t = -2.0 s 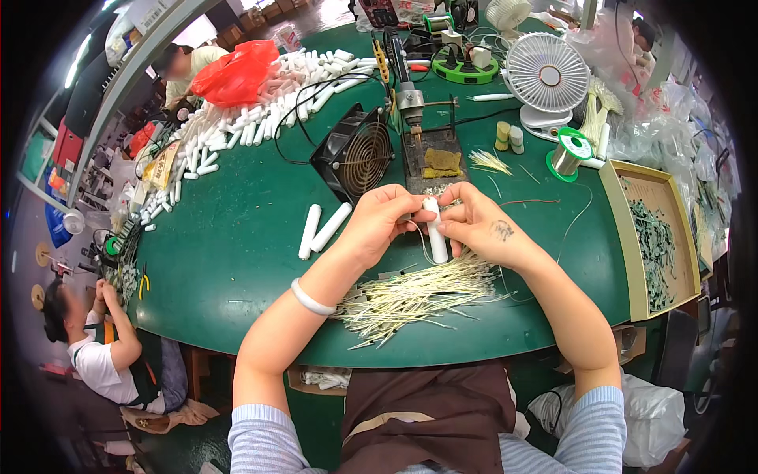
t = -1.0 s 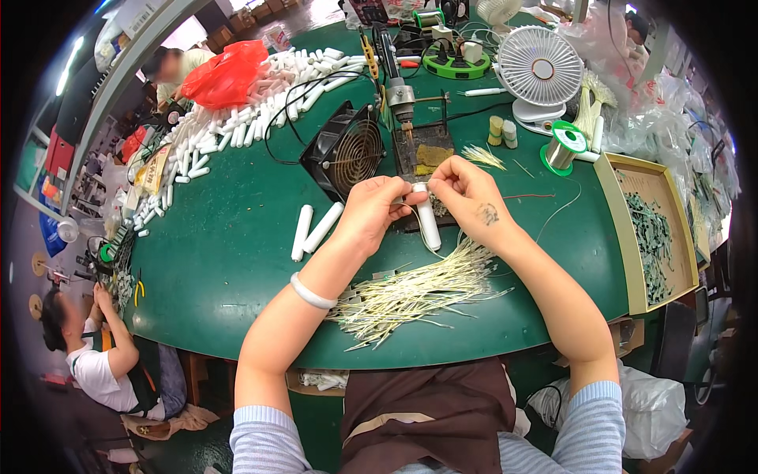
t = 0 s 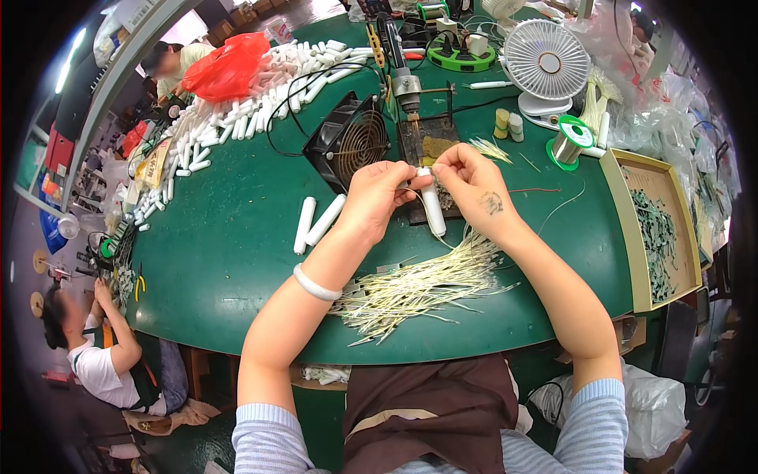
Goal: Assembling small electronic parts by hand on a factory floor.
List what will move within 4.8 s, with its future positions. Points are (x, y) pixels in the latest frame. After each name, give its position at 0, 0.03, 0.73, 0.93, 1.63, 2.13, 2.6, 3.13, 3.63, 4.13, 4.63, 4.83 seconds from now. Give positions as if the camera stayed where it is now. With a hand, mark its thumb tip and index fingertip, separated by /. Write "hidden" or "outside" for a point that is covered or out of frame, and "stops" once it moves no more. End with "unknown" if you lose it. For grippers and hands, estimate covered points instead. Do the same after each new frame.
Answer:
small circuit board with wires: (411, 192) (411, 192) (409, 198) (412, 203) (416, 231) (412, 218) (410, 216) (414, 203) (417, 192) (417, 187) stops
left hand: (410, 167)/(416, 171) (410, 166)/(417, 170) (410, 175)/(416, 178) (414, 177)/(414, 185) (404, 184)/(410, 190) (407, 191)/(409, 187) (411, 191)/(411, 194) (414, 183)/(413, 188) (415, 173)/(417, 178) (416, 169)/(418, 174) stops
right hand: (435, 167)/(441, 169) (435, 167)/(441, 169) (444, 181)/(456, 181) (437, 200)/(455, 196) (437, 214)/(459, 207) (441, 206)/(466, 201) (435, 210)/(459, 206) (442, 192)/(460, 198) (452, 162)/(459, 165) (437, 172)/(443, 171) stops

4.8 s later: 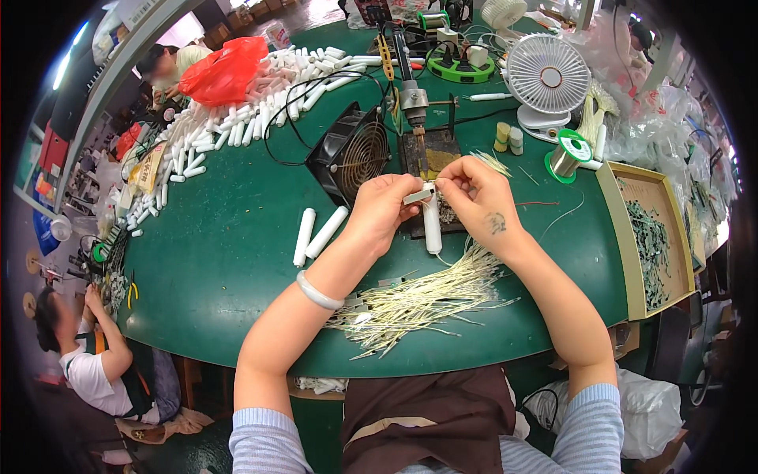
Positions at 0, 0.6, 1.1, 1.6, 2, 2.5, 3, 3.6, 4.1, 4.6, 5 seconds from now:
white plastic tube: (431, 219) (425, 216) (303, 351) hidden hidden hidden hidden hidden hidden hidden hidden
white plastic tube: (327, 231) (327, 231) (327, 231) (327, 231) (336, 225) (417, 242) (426, 230) (442, 236) (447, 229) (435, 237) (435, 238)
small circuit board with wires: (418, 197) (406, 220) (263, 386) hidden hidden hidden hidden hidden hidden hidden hidden
small circuit board with wires: hidden hidden hidden hidden hidden hidden hidden (412, 248) (426, 260) (417, 249) (413, 237)
thin solder wire strand: (555, 220) (563, 229) (539, 270) (526, 286) (553, 246) (557, 245) (555, 246) (562, 240) stops
left hand: (416, 179)/(421, 185) (405, 188)/(405, 194) (234, 358)/(235, 354) (272, 337)/(265, 326) (334, 234)/(334, 215) (410, 239)/(410, 214) (380, 278)/(382, 273) (393, 254)/(390, 248) (416, 250)/(415, 243) (413, 234)/(411, 232) (412, 214)/(411, 216)
right hand: (441, 183)/(446, 181) (503, 144)/(498, 149) (502, 151)/(498, 155) (466, 185)/(460, 178) (447, 211)/(442, 214) (420, 253)/(431, 222) (423, 244)/(419, 218) (432, 251)/(428, 236) (429, 239)/(434, 241) (436, 240)/(433, 225) (436, 237)/(439, 211)

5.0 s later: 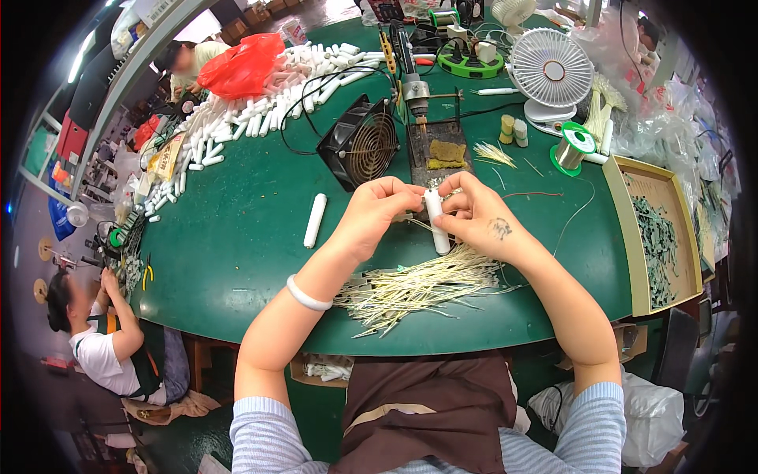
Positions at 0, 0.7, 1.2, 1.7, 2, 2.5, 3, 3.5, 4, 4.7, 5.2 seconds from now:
white plastic tube: (437, 222) (437, 218) (439, 209) (438, 204) (438, 203) (436, 208) stops
small circuit board with wires: (416, 220) (415, 204) (416, 196) (416, 190) (416, 189) (412, 193) (415, 203) (412, 195) (427, 217) (415, 205) (415, 196)
thin solder wire strand: (565, 225) (564, 222) (559, 212) (555, 212) (555, 212) (555, 213) (561, 219) stops
left hand: (416, 199)/(414, 200) (419, 184)/(419, 189) (419, 176)/(423, 180) (419, 170)/(423, 173) (422, 169)/(420, 173) (415, 175)/(422, 178) (423, 182)/(420, 188) (409, 174)/(416, 178) (429, 192)/(424, 199) (422, 183)/(411, 191) (419, 180)/(418, 186)
right hand: (438, 222)/(442, 197) (454, 186)/(460, 176) (443, 174)/(448, 176) (441, 169)/(447, 169) unknown

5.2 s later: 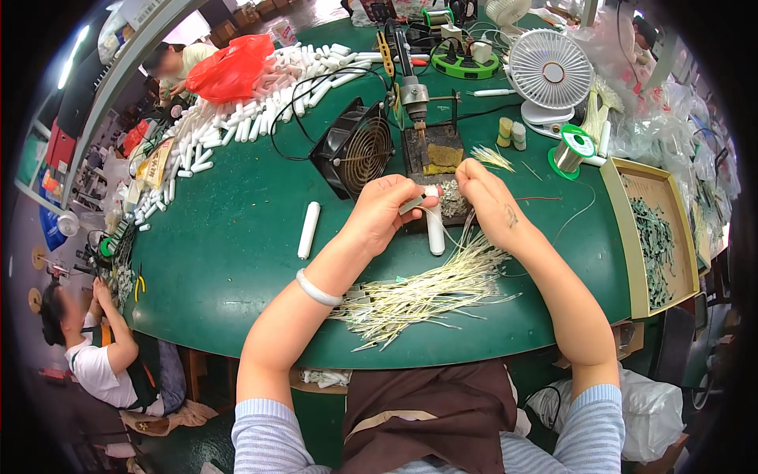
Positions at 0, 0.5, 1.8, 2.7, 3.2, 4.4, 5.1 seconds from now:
white plastic tube: (434, 222) (435, 217) (435, 213) (400, 259) hidden hidden hidden
white plastic tube: (309, 230) (309, 230) (309, 230) (309, 230) (309, 230) (430, 221) (439, 239)
small circuit board with wires: (413, 204) (415, 198) (414, 194) (346, 288) hidden hidden hidden
thin solder wire strand: (565, 223) (562, 215) (559, 213) (572, 224) (557, 241) (562, 238) (566, 234)
left hand: (417, 187)/(416, 193) (420, 181)/(422, 183) (417, 175)/(420, 177) (338, 257)/(322, 267) (274, 354)/(267, 347) (403, 269)/(396, 266) (347, 212)/(347, 205)
right hand: (459, 187)/(469, 188) (448, 177)/(449, 176) (447, 174)/(447, 170) (489, 150)/(484, 149) (469, 175)/(464, 180) (434, 240)/(424, 217) (437, 262)/(436, 249)

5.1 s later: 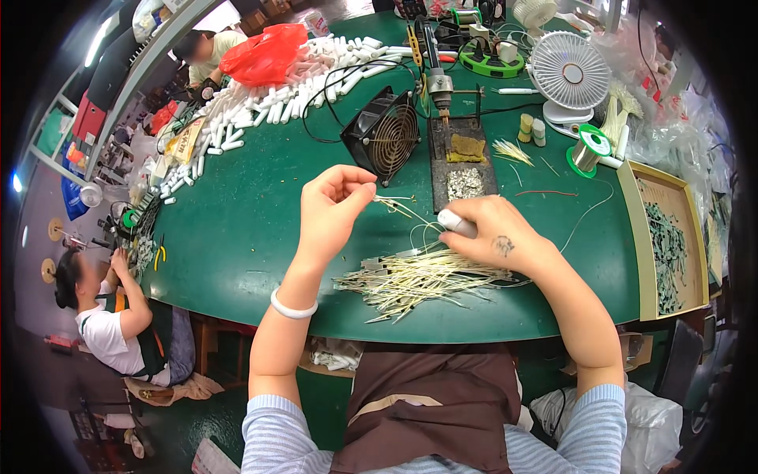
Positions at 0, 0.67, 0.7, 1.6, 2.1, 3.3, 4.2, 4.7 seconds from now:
white plastic tube: (457, 223) (459, 210) (459, 210) (454, 213) (453, 214) (455, 198) (451, 202) (454, 207)
small circuit board with wires: (400, 207) (423, 228) (424, 228) (435, 218) (437, 215) (443, 202) stops
left hand: (371, 186)/(372, 180) (425, 213)/(426, 206) (431, 216)/(431, 209) (436, 189)/(434, 193) (440, 180)/(436, 187) (438, 161)/(443, 165) (434, 164)/(440, 168) (437, 170)/(440, 175)
right hand: (453, 241)/(453, 228) (442, 213)/(447, 213) (443, 212)/(448, 213) (451, 211)/(455, 195) (452, 206)/(465, 181) (463, 161)/(470, 160) (472, 158)/(473, 157) (454, 195)/(467, 187)

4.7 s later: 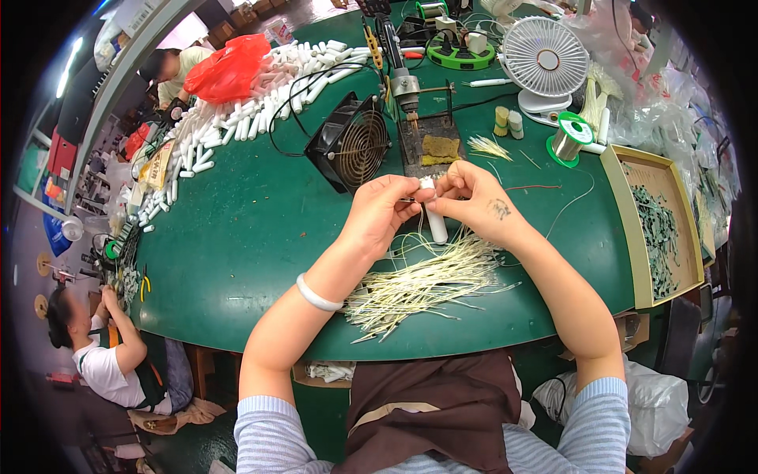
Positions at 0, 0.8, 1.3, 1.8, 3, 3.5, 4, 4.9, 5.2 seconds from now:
white plastic tube: (434, 212) (435, 212) (432, 211) (432, 210) (433, 209) (432, 205) (430, 203) (412, 187) (332, 206)
small circuit board with wires: (419, 216) (412, 212) (407, 201) (416, 208) (415, 194) (414, 189) (414, 187) (390, 209) (309, 247)
thin solder wire strand: (561, 211) (564, 212) (563, 211) (563, 210) (561, 204) (560, 202) (559, 202) (575, 210) (578, 214)
left hand: (411, 179)/(415, 182) (411, 179)/(419, 181) (412, 179)/(413, 187) (417, 181)/(416, 182) (417, 175)/(419, 177) (414, 170)/(420, 172) (415, 167)/(418, 170) (375, 172)/(375, 178) (236, 225)/(250, 232)
right hand: (432, 204)/(444, 193) (438, 203)/(458, 195) (437, 202)/(458, 195) (439, 201)/(462, 193) (445, 166)/(452, 168) (440, 166)/(444, 164) (438, 164)/(442, 161) (468, 165)/(463, 163) (458, 197)/(455, 195)

